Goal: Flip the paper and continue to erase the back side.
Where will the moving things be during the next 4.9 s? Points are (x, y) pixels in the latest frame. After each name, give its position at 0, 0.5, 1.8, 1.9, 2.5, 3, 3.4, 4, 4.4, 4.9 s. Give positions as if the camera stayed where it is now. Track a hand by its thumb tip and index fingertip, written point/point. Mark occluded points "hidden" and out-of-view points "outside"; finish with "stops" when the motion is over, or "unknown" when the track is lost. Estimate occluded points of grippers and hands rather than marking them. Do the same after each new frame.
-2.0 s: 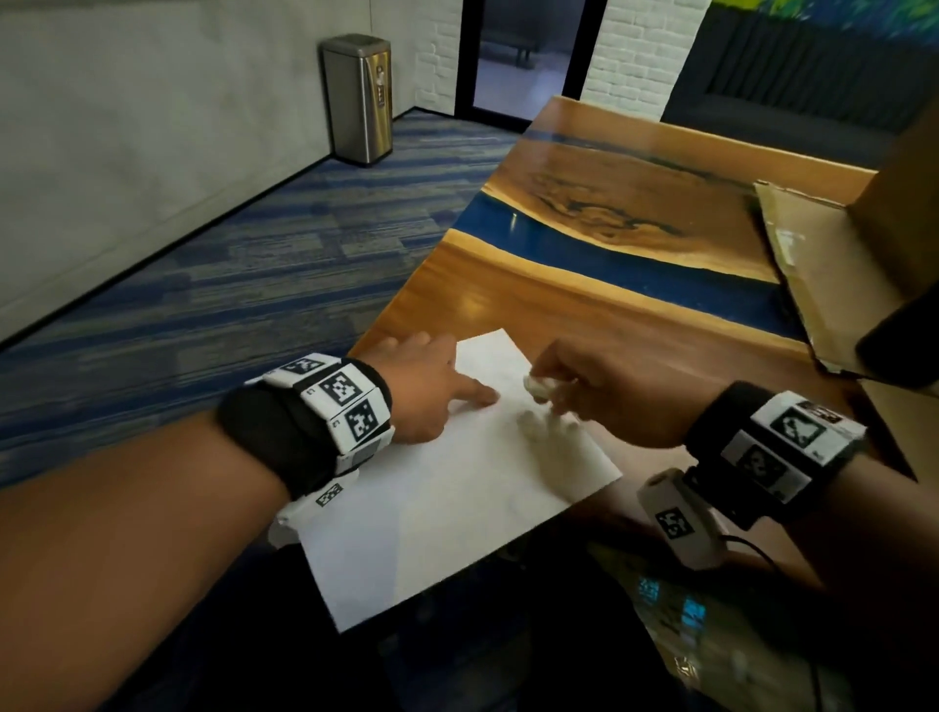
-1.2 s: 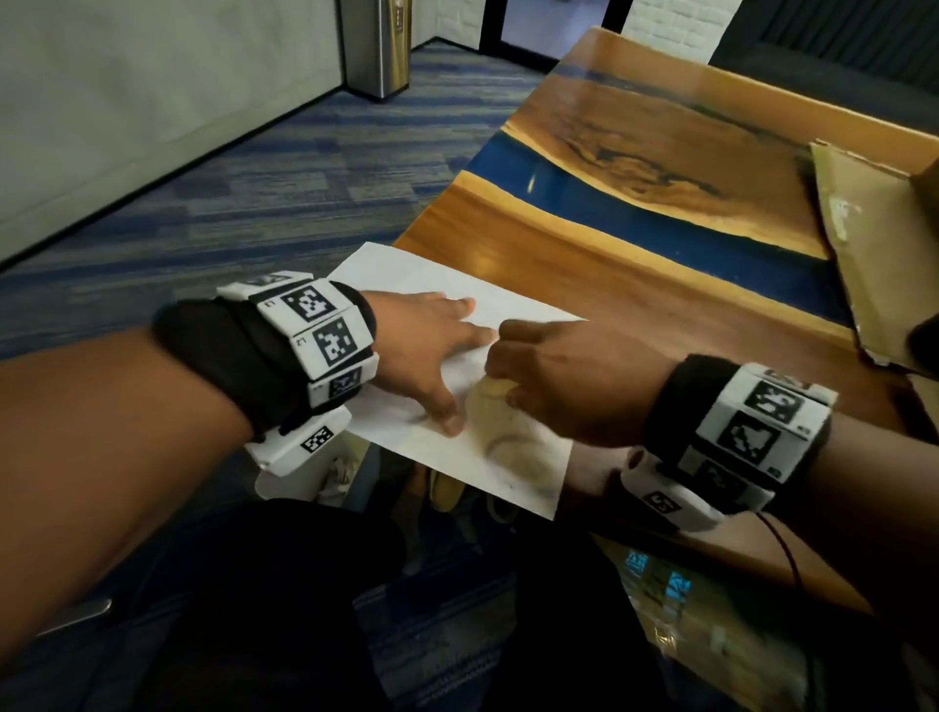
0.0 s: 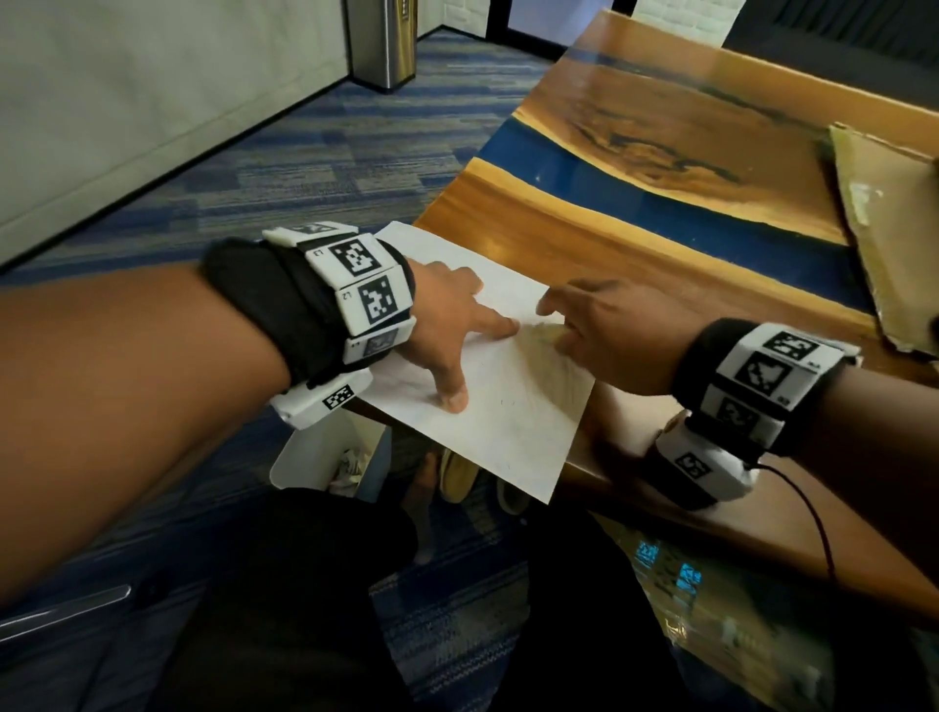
white sheet of paper: (462, 352) (460, 349) (462, 342) (461, 341) (463, 331) (468, 331) (467, 331) (470, 323) (475, 310) (477, 310)
white eraser: hidden hidden (502, 404) (517, 388) hidden hidden hidden (521, 393) (525, 380) (515, 367)
right hand: (554, 337)/(536, 316) (522, 351)/(518, 353) (514, 406)/(507, 406) (523, 383)/(512, 383) (539, 348)/(531, 346) (514, 408)/(502, 408) (537, 369)/(523, 369) (533, 388)/(517, 386) (536, 383)/(519, 371) (522, 372)/(507, 370)

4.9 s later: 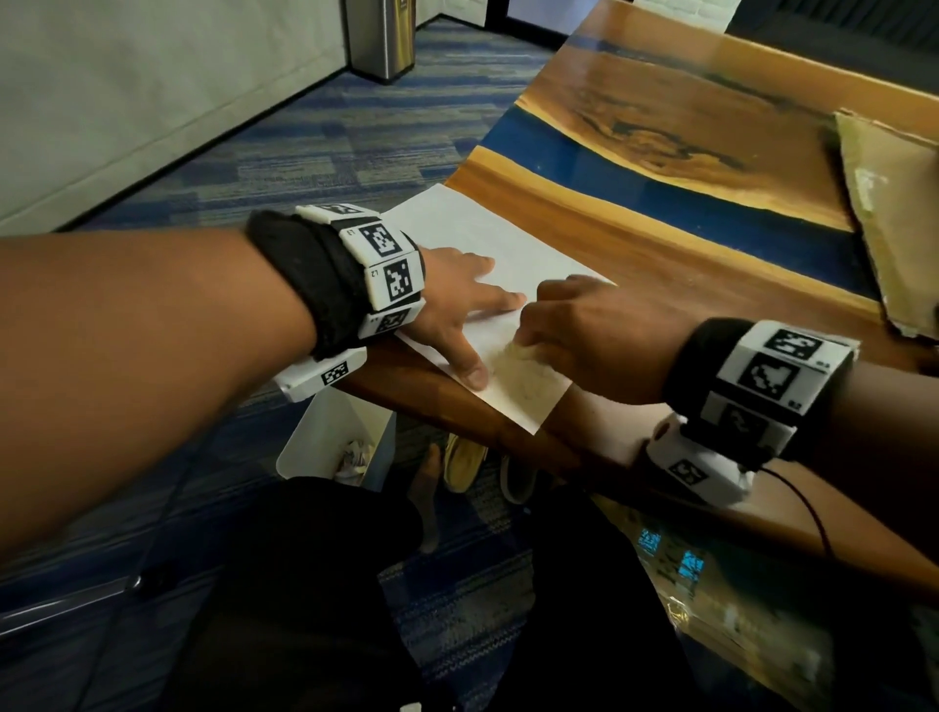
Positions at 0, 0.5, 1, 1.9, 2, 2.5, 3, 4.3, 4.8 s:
white eraser: (524, 352) (531, 374) (520, 391) (547, 344) (544, 350) (536, 383) (543, 387) (557, 349) (529, 375)
left hand: (486, 381)/(521, 291) (488, 387)/(532, 298) (487, 391)/(531, 298) (506, 416)/(527, 297) stops
right hand: (530, 358)/(515, 355) (548, 372)/(529, 372) (536, 386)/(516, 385) (550, 359)/(521, 343) (556, 358)/(525, 346) (560, 382)/(519, 375) (568, 381)/(530, 372) (559, 349)/(549, 338) (533, 382)/(517, 360)

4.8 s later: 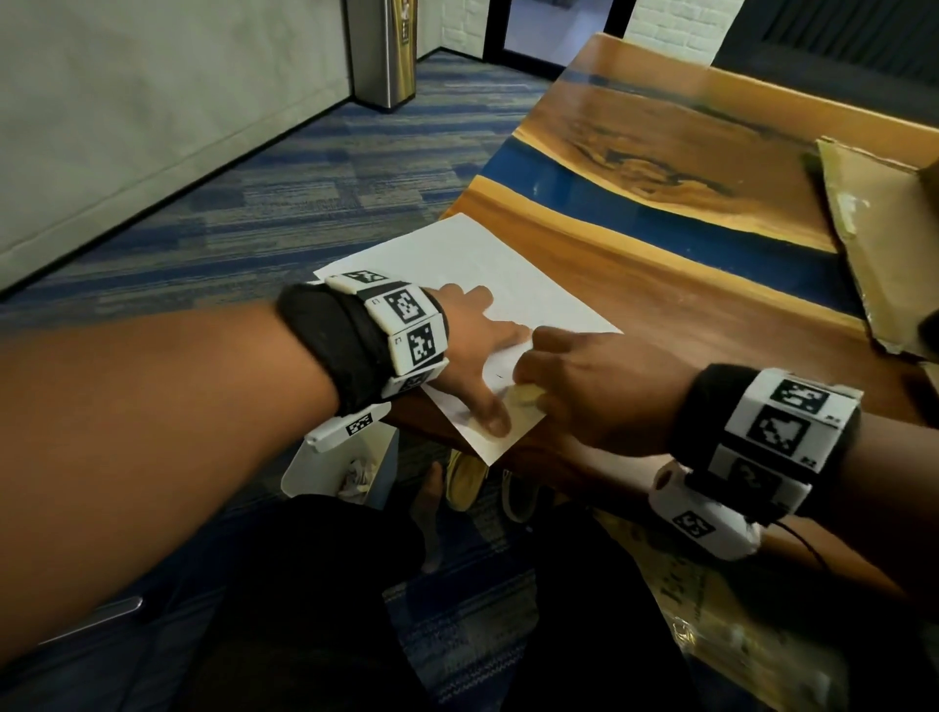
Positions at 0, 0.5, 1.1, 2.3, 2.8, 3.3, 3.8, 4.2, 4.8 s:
white eraser: (528, 393) (556, 349) (533, 391) (585, 361) (577, 357) (573, 354) (545, 357) (578, 373) (581, 387)
left hand: (509, 433)/(524, 327) (509, 432)/(535, 319) (509, 433)/(538, 317) (530, 427)/(548, 322) (531, 428)/(541, 313) (530, 426)/(540, 311) (529, 431)/(537, 323) (539, 428)/(572, 315) (536, 428)/(579, 320)
right hand: (532, 400)/(516, 379) (558, 357)/(541, 343) (540, 394)/(516, 377) (589, 365)/(572, 347) (578, 361)/(570, 351) (574, 361)/(560, 344) (550, 365)/(536, 353) (590, 377)/(562, 361) (595, 390)/(556, 374)

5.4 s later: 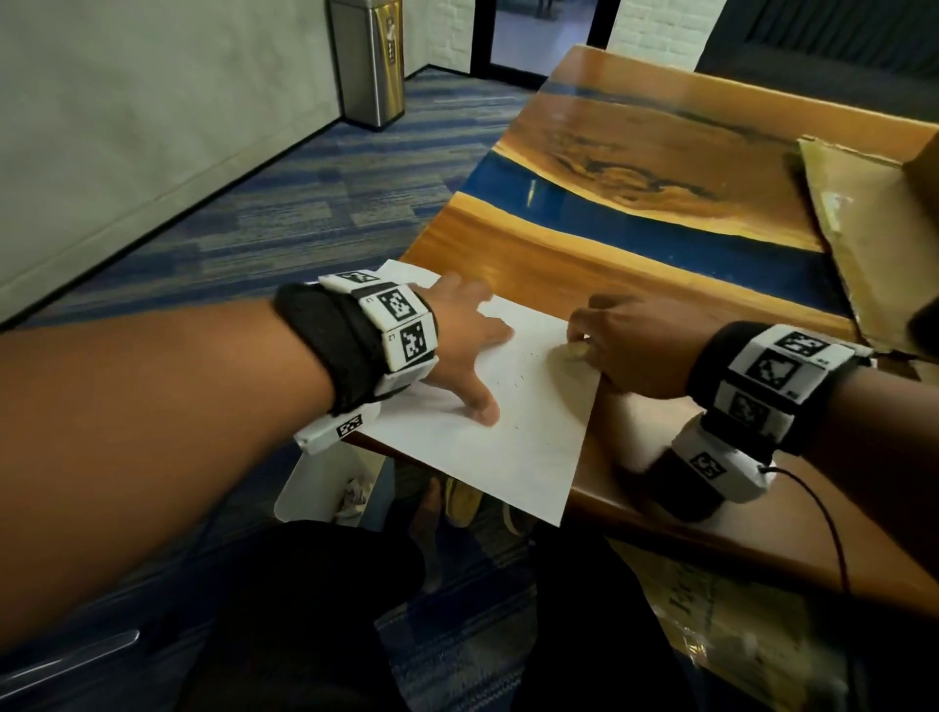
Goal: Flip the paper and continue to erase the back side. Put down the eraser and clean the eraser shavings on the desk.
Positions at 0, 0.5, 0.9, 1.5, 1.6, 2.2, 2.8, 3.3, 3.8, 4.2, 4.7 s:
white sheet of paper: (469, 385) (470, 388) (476, 391) (433, 400) (423, 393) (523, 167) (545, 205) (570, 224) (562, 238) (567, 227) (567, 227)
white eraser: (580, 349) (505, 403) (580, 372) (695, 374) (696, 373) (707, 363) (707, 363) (698, 360) (692, 357) (604, 254) (611, 262)
left hand: (493, 423)/(503, 332) (495, 429)/(517, 325) (507, 424)/(511, 328) (392, 351)/(352, 333) (356, 349)/(329, 345) (387, 135)/(395, 140) (432, 223)/(417, 163) (473, 289)/(509, 258) (471, 261)/(491, 259) (501, 265)/(492, 241) (521, 388)/(509, 335)
right hand: (583, 354)/(568, 340) (522, 405)/(501, 397) (581, 376)/(564, 364) (664, 378)/(656, 352) (637, 398)/(624, 372) (657, 137)/(631, 146) (628, 224)/(613, 239) (604, 242)/(600, 259) (679, 376)/(691, 374) (595, 254)/(608, 251) (528, 396)/(519, 327)

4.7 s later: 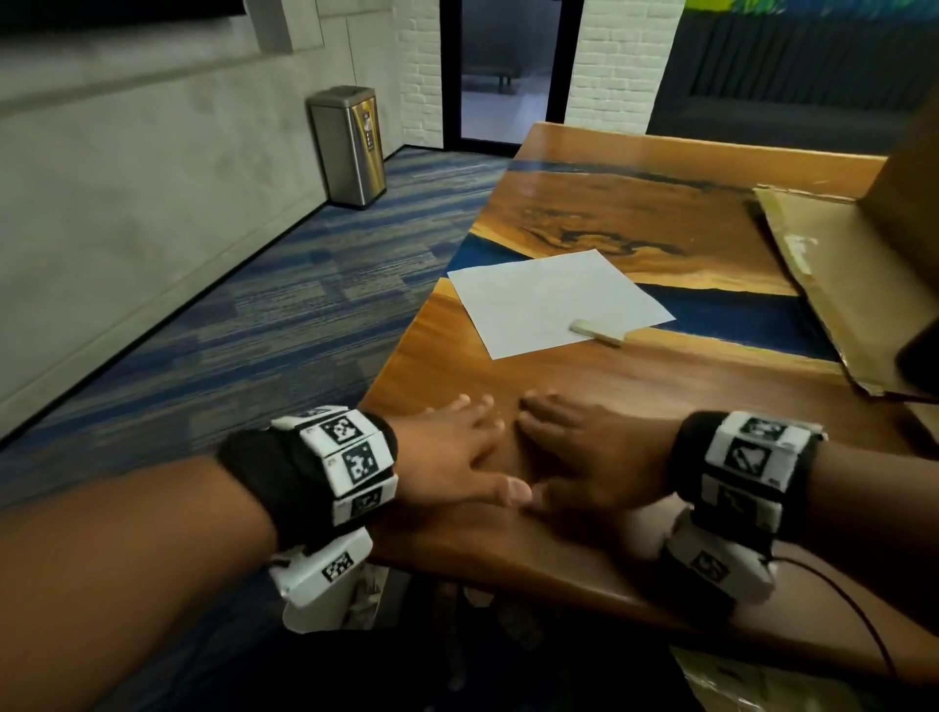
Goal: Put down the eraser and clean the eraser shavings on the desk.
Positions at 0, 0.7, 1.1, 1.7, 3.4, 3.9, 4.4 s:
white plastic waste bin: (337, 605) (337, 605) (337, 605) (337, 605) (337, 605) (347, 586) (353, 572)
dark eraser shavings: hidden hidden hidden (519, 512) hidden hidden (448, 500)
left hand: (524, 486)/(506, 423) (519, 489)/(493, 403) (520, 435)/(513, 406) (509, 461)/(483, 469) (282, 503)/(281, 498) unknown
right hand: (532, 492)/(515, 414) (595, 420)/(584, 395) (558, 488)/(523, 457) (557, 471)/(563, 424) (482, 536)/(488, 451) unknown

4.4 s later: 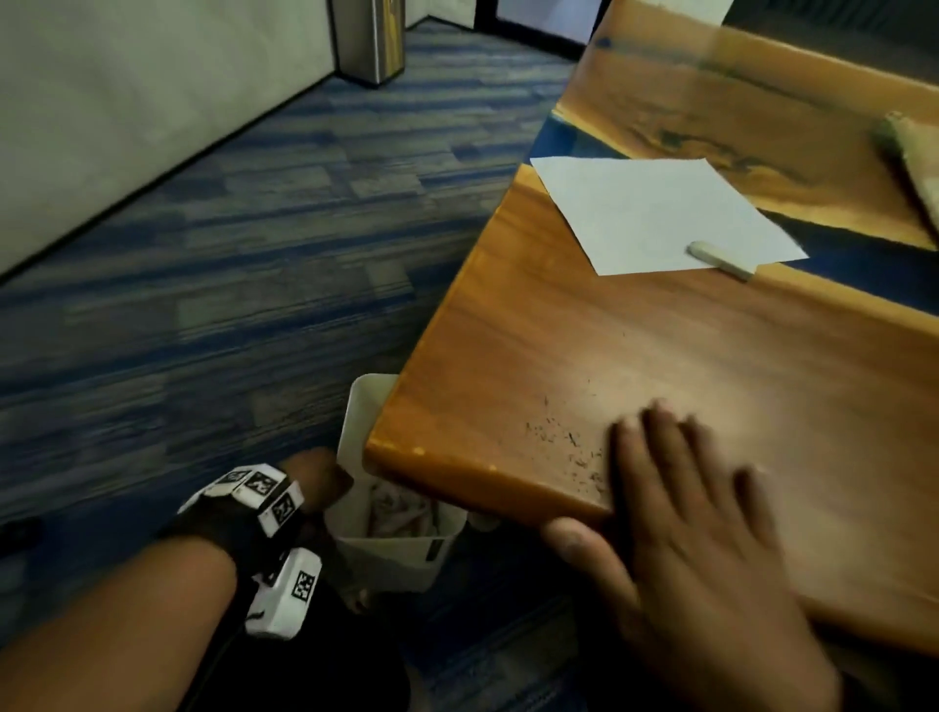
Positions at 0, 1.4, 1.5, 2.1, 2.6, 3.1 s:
white plastic waste bin: (393, 499) hidden hidden hidden hidden (318, 668)
left hand: (350, 481)/(337, 489) (264, 512)/(274, 527) (270, 514)/(277, 532) (302, 492)/(307, 503) (304, 484)/(304, 498) (312, 475)/(305, 475)
right hand: (560, 518)/(617, 419) (612, 423)/(645, 359) (672, 435)/(711, 401) (600, 367)/(649, 316) (571, 402)/(598, 322) (369, 553)/(344, 428)

